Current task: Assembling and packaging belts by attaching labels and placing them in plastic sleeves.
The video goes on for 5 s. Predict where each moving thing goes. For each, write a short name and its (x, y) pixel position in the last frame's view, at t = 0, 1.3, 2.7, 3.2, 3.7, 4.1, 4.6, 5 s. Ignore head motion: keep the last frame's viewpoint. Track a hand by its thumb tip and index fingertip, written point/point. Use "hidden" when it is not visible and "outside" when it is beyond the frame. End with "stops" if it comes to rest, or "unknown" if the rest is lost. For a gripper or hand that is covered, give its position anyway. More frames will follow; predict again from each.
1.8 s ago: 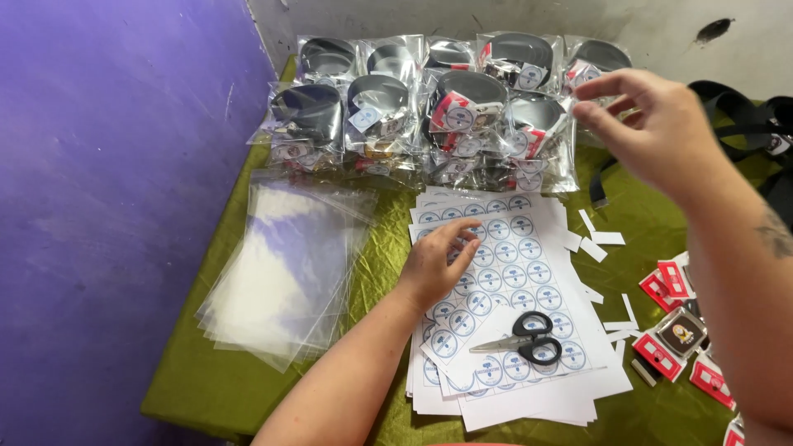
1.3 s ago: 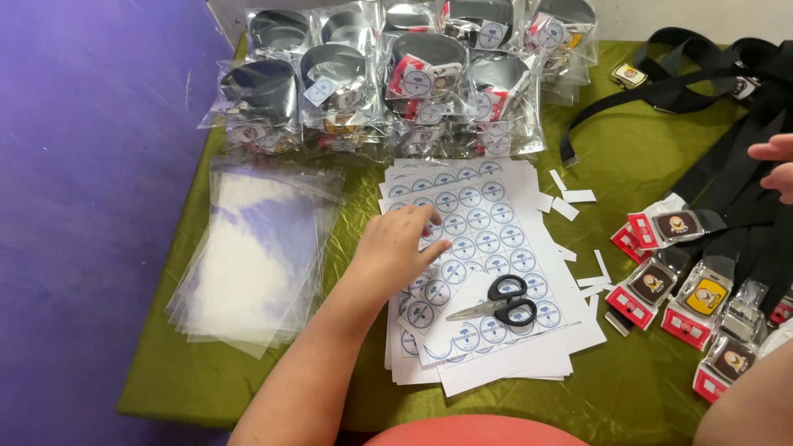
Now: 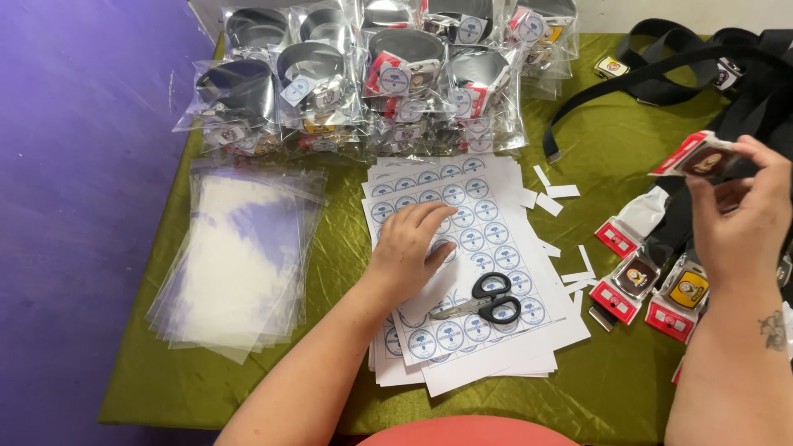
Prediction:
black belt with brown emblem buckle and red tag: (731, 161) (462, 195) (467, 275) (464, 276) (460, 278) (459, 277) (458, 267) (445, 272)
black webbing belt with metal tip: (682, 59) (682, 59) (682, 59) (682, 59) (682, 59) (694, 72) (703, 153) (712, 148)
left hand: (449, 246)/(453, 213) (252, 184)/(271, 173) (456, 278)/(457, 221) (455, 279)/(456, 222) (450, 279)/(456, 220) (451, 280)/(456, 220) (435, 260)/(435, 200) (418, 241)/(417, 183)
right hand: (691, 185)/(734, 151) (664, 190)/(668, 176) unknown

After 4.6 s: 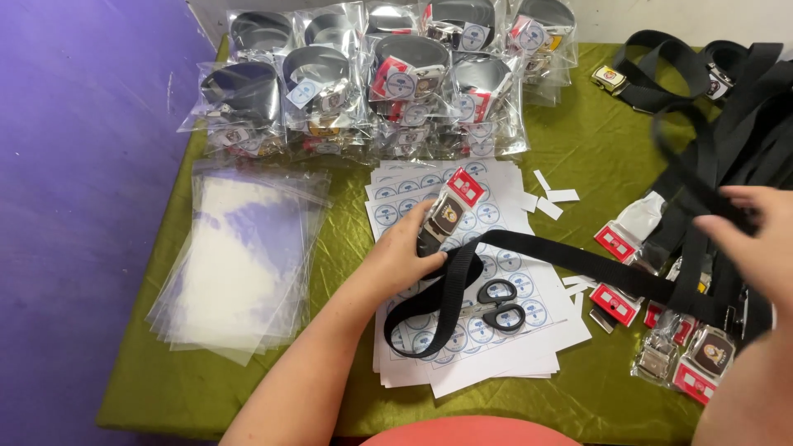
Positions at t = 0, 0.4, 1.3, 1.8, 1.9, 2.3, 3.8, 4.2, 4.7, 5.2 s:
black belt with brown emblem buckle and red tag: (461, 266) (454, 266) (502, 232) (475, 209) (475, 210) (417, 230) (503, 212) (494, 190) (506, 227) (576, 182)
black webbing belt with metal tip: (694, 155) (721, 145) stops
left hand: (436, 260)/(435, 201) (419, 241)/(419, 184) (425, 225)/(469, 112) (461, 224)/(504, 130) (461, 227)/(518, 143) (432, 193)/(464, 118) (471, 230)/(458, 202) (378, 202)/(372, 196) (492, 223)/(482, 207) (438, 201)/(404, 216)
right hand: (703, 224)/(729, 193) (543, 257)/(536, 246) (608, 231)/(581, 154) (507, 222)/(553, 119) (514, 216)/(543, 126) (514, 215)/(539, 147) (583, 231)/(574, 192) (646, 193)/(653, 156) (547, 250)/(542, 194) (769, 114)/(773, 116)

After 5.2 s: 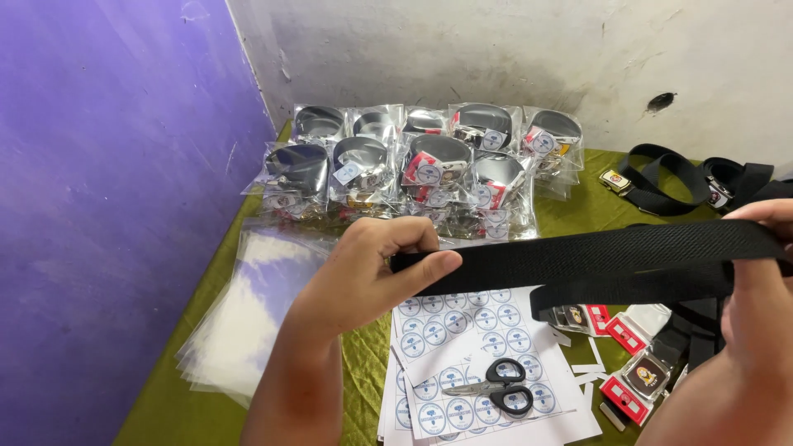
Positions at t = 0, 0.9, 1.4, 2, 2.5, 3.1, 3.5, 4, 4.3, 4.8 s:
black belt with brown emblem buckle and red tag: (570, 263) (532, 273) (529, 270) (467, 283) (413, 290) (444, 251) (449, 311) (470, 306) (493, 299) (468, 288)
left hand: (455, 266)/(427, 275) (448, 272)/(423, 278) (381, 294)/(373, 275) (378, 194)/(372, 171) (416, 197)/(422, 175) (361, 200)/(321, 138) (323, 168)/(330, 135) (468, 282)/(484, 255) (437, 279)/(460, 249) (436, 264)/(446, 248)
right hand: (734, 223)/(737, 224) (649, 270)/(638, 271) (749, 243)/(737, 236) (539, 314)/(533, 311) (419, 397)/(420, 391) (505, 316)/(500, 297) (492, 345)/(477, 342) (509, 300)/(525, 243) (568, 270)/(580, 236) (567, 277)/(569, 236)

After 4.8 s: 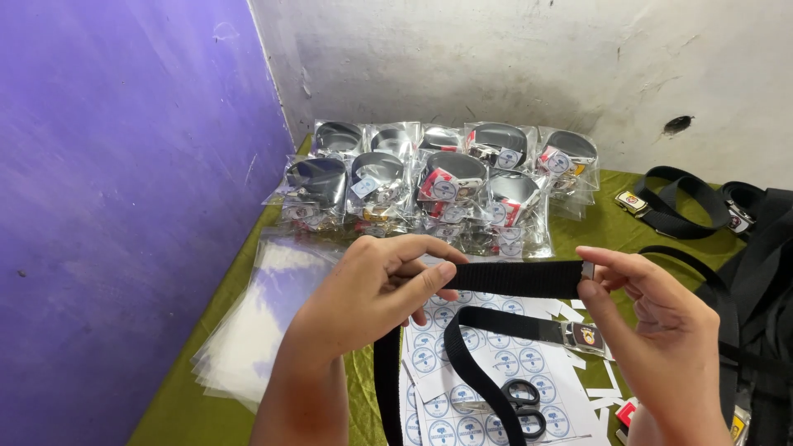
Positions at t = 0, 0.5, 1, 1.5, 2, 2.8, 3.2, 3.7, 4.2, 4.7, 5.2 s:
black belt with brown emblem buckle and red tag: (483, 304) (484, 297) (486, 294) (533, 307) (529, 315) (514, 314) (509, 316) (505, 321) (523, 326) (507, 306) (514, 307)
left hand: (452, 279)/(462, 263) (441, 256)/(448, 249) (511, 302)/(510, 265) (533, 330)/(529, 288) (529, 329)/(542, 298) (536, 313)/(522, 256) (528, 310)/(510, 291) (523, 309)/(503, 297) (532, 334)/(520, 315) (517, 292)/(510, 276) (507, 276)/(511, 265)
right hand: (582, 296)/(584, 255) (577, 302)/(576, 255) (548, 305)/(558, 266) (591, 280)/(611, 243) (581, 269)/(585, 257) (546, 298)/(552, 274) (549, 294)/(539, 276) (528, 307)/(529, 270) (542, 292)/(563, 264) (532, 295)/(541, 262) (530, 308)/(528, 280)

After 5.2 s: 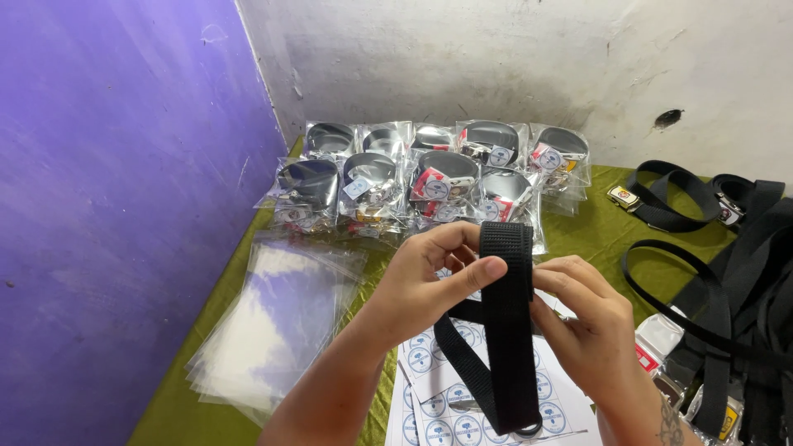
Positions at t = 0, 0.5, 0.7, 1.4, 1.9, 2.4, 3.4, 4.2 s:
black belt with brown emblem buckle and red tag: (506, 304) (521, 298) (511, 280) (513, 264) (519, 267) (524, 264) (571, 266) (535, 275)
left hand: (498, 273)/(501, 262) (513, 305)/(510, 289) (503, 282)/(506, 261) (498, 276)/(501, 259) (508, 294)/(506, 268) (510, 302)/(511, 282) (544, 332)/(539, 280) (518, 301)/(515, 284)
right hand: (522, 304)/(519, 278) (540, 285)/(527, 286) (542, 296)/(526, 269) (522, 311)/(525, 285) (524, 311)/(526, 292) (520, 318)/(529, 279) (566, 313)/(584, 288) (547, 302)/(551, 280)

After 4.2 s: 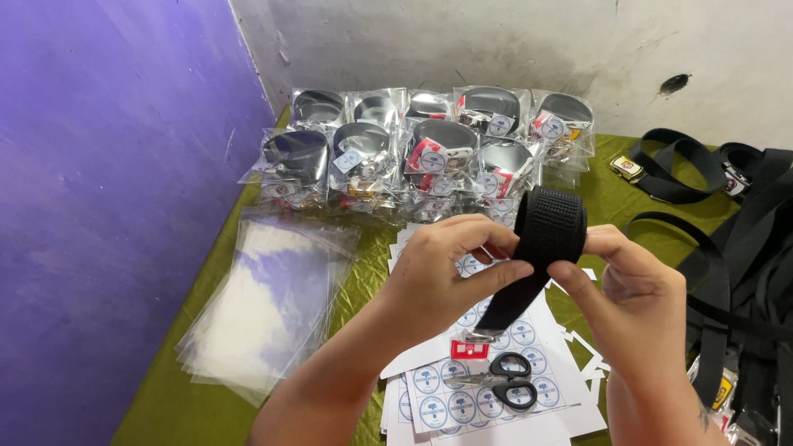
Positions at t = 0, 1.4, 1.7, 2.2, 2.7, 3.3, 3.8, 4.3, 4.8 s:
black belt with brown emblem buckle and red tag: (540, 248) (513, 284) (501, 299) (494, 290) (504, 291) (518, 283) (529, 277) (539, 275) (516, 294)
clear plastic sleeve: (275, 295) (275, 295) (275, 295) (275, 295) (275, 295) (278, 287) (302, 287) (390, 285) (391, 272)
cut strip of round blue labels: (415, 357) hidden (398, 335) (401, 327) (407, 329) (415, 332) stops
left hand: (522, 275)/(520, 257) (484, 347)/(503, 272) (467, 318)/(484, 301) (457, 326)/(480, 284) (452, 308)/(471, 286) (315, 264)/(286, 241) (332, 271)/(320, 239) (500, 314)/(481, 259) (492, 315)/(486, 305)
right hand: (551, 276)/(556, 253) (538, 278)/(523, 271) (519, 307)/(510, 302) (522, 308)/(511, 271) (501, 318)/(504, 294) (508, 296)/(522, 290) (525, 294)/(536, 288) (534, 286)/(546, 287) (507, 319)/(524, 306)

